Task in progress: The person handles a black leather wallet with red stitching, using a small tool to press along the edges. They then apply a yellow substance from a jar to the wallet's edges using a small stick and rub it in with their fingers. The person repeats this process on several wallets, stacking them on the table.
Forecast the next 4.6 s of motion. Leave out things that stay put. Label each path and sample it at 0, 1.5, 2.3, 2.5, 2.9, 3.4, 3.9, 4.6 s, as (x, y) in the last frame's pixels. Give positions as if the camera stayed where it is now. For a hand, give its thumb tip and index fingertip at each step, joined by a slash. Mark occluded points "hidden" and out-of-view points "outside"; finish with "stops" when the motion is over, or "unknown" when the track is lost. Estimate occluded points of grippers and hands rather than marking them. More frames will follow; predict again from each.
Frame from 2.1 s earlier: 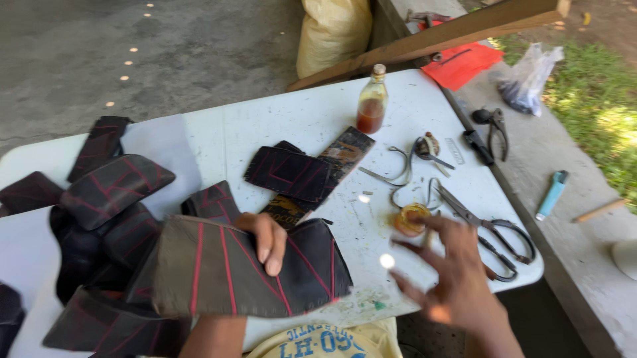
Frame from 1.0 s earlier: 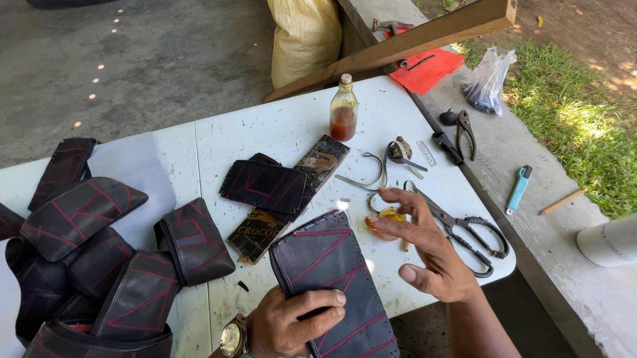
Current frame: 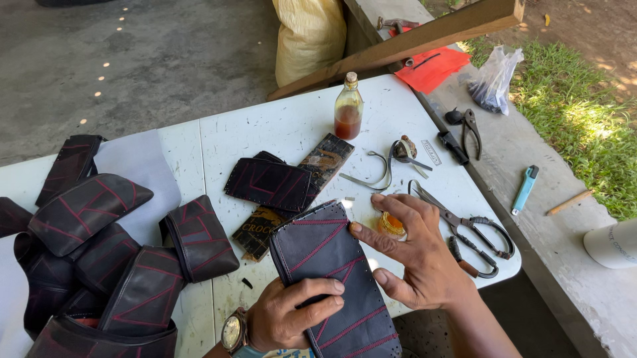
black leather wallet with red stitching: (334, 282) (317, 266) (291, 251) (300, 253) (297, 248) (303, 250) (284, 234) (267, 224)
left hand: (332, 324)/(338, 300) (326, 299)/(324, 274) (291, 280)/(306, 265) (302, 285)/(315, 271) (312, 285)/(310, 263) (321, 287)/(314, 263) (307, 268)/(298, 245) (299, 262)/(283, 235)
right hand: (375, 274)/(357, 229) (368, 270)/(342, 226) (386, 233)/(389, 210) (380, 236)/(385, 216) (402, 255)/(401, 234) (381, 266)/(356, 240) (388, 288)/(368, 252) (399, 228)/(393, 211)

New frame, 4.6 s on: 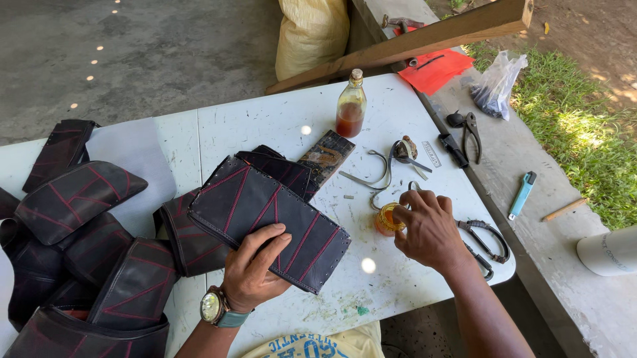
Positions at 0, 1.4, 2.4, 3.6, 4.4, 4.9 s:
black leather wallet with red stitching: (269, 224) (279, 211) (280, 206) (277, 206) (262, 227) (295, 283)
left hand: (300, 263)/(285, 235) (320, 251)/(296, 216) (319, 249)/(292, 209) (317, 247)/(292, 209) (255, 232)/(249, 220) (304, 258)/(321, 224)
right hand: (399, 231)/(394, 214) (378, 289)/(366, 232) (356, 300)/(336, 274) (361, 280)/(340, 255) (392, 238)/(391, 217) (416, 260)/(401, 232)

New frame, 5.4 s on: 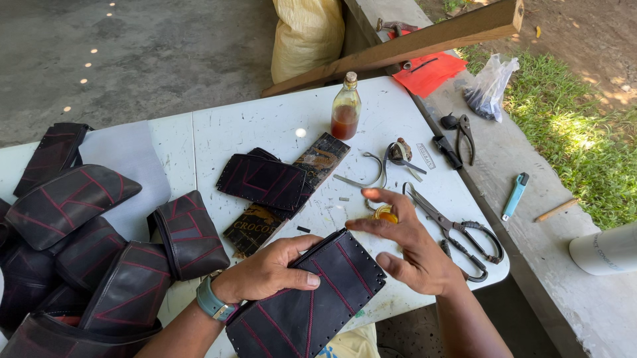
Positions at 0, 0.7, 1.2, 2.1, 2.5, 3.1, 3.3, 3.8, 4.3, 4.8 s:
black leather wallet with red stitching: (307, 298) (302, 298) (300, 294) (294, 273) (291, 278) (302, 290) (300, 286) (293, 282) (291, 276) (287, 259)
left hand: (317, 282)/(339, 254) (314, 278)/(335, 251) (311, 271)/(329, 242) (298, 250)/(303, 221) (294, 255)/(301, 224) (310, 273)/(323, 250) (304, 266)/(318, 243) (295, 255)/(300, 225) (291, 248)/(294, 216) (280, 239)/(287, 212)
right hand: (381, 262)/(356, 231) (368, 262)/(348, 223) (376, 266)/(355, 234) (394, 238)/(390, 219) (389, 245)/(386, 223) (372, 266)/(344, 230) (372, 263)/(351, 233) (368, 264)/(352, 223) (356, 293)/(331, 255) (372, 271)/(364, 244)

